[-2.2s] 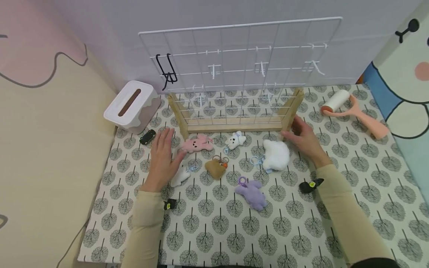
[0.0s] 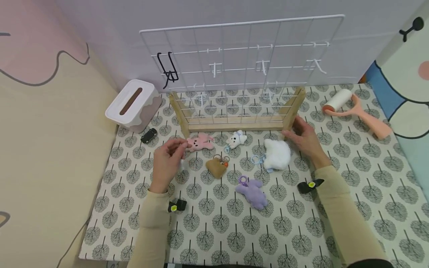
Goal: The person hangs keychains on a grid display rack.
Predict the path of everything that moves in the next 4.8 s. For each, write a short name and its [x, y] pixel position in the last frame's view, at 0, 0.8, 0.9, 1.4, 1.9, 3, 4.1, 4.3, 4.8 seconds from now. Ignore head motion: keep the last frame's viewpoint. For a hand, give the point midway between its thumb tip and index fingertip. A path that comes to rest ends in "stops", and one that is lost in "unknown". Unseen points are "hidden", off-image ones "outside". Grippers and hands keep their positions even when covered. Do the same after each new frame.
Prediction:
small white bear keychain: hidden [171, 126] [171, 122] [170, 115] [174, 114] [179, 102] stops
left hand: [186, 143] [162, 104] [161, 100] [159, 90] [163, 93] [192, 134] [213, 140] stops

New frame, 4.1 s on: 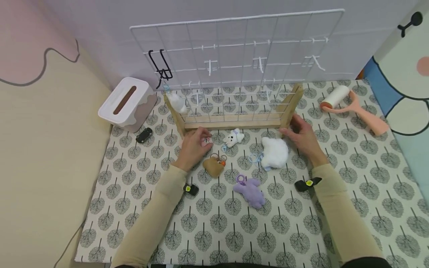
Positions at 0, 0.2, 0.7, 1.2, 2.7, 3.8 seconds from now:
pink plush keychain: [194, 143] [194, 143] [194, 143] [182, 142] [206, 136] [202, 122]
left hand: [210, 139] [210, 139] [210, 138] [209, 138] [199, 126] [192, 108]

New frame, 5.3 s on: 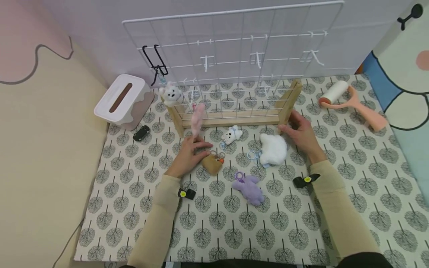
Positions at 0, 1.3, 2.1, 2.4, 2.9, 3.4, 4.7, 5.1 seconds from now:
brown plush keychain: [212, 164] [212, 164] [214, 162] [212, 148] [209, 130] [207, 108] [212, 94] [210, 91]
left hand: [210, 149] [210, 154] [208, 147] [207, 142] [204, 123] [201, 90] [200, 69] [200, 80]

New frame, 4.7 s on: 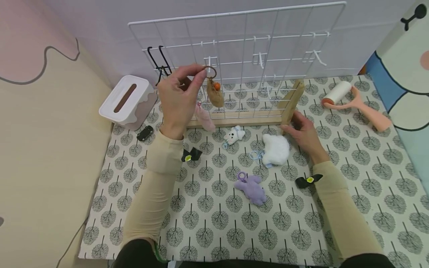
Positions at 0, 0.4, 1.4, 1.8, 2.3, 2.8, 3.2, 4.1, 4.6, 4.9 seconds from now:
left hand: [204, 70] [204, 81] [219, 131] [221, 138] [224, 142] [225, 145] stops

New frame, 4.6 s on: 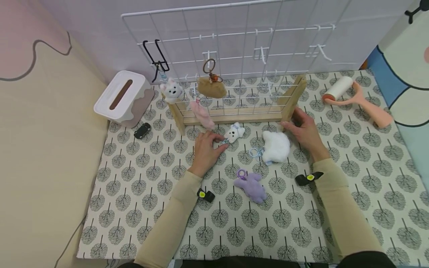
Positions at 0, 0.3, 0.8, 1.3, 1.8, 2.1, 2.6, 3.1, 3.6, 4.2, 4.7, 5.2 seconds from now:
small white bear keychain: [234, 132] [234, 133] [234, 132] [234, 133] [228, 137] [244, 115] [259, 98] [261, 88] [255, 89] [255, 84] stops
left hand: [225, 142] [224, 144] [223, 141] [223, 136] [230, 119] [234, 107] [248, 81] [256, 62] [253, 66] [243, 135] [240, 168] [242, 174]

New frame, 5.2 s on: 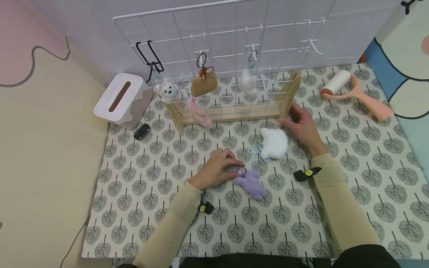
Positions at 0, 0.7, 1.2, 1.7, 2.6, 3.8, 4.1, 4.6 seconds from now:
purple plush keychain: [251, 184] [251, 184] [251, 184] [241, 168] [248, 135] [260, 107] [261, 107] [261, 99]
left hand: [241, 172] [237, 173] [235, 168] [236, 151] [244, 123] [258, 91] [256, 97] [248, 115]

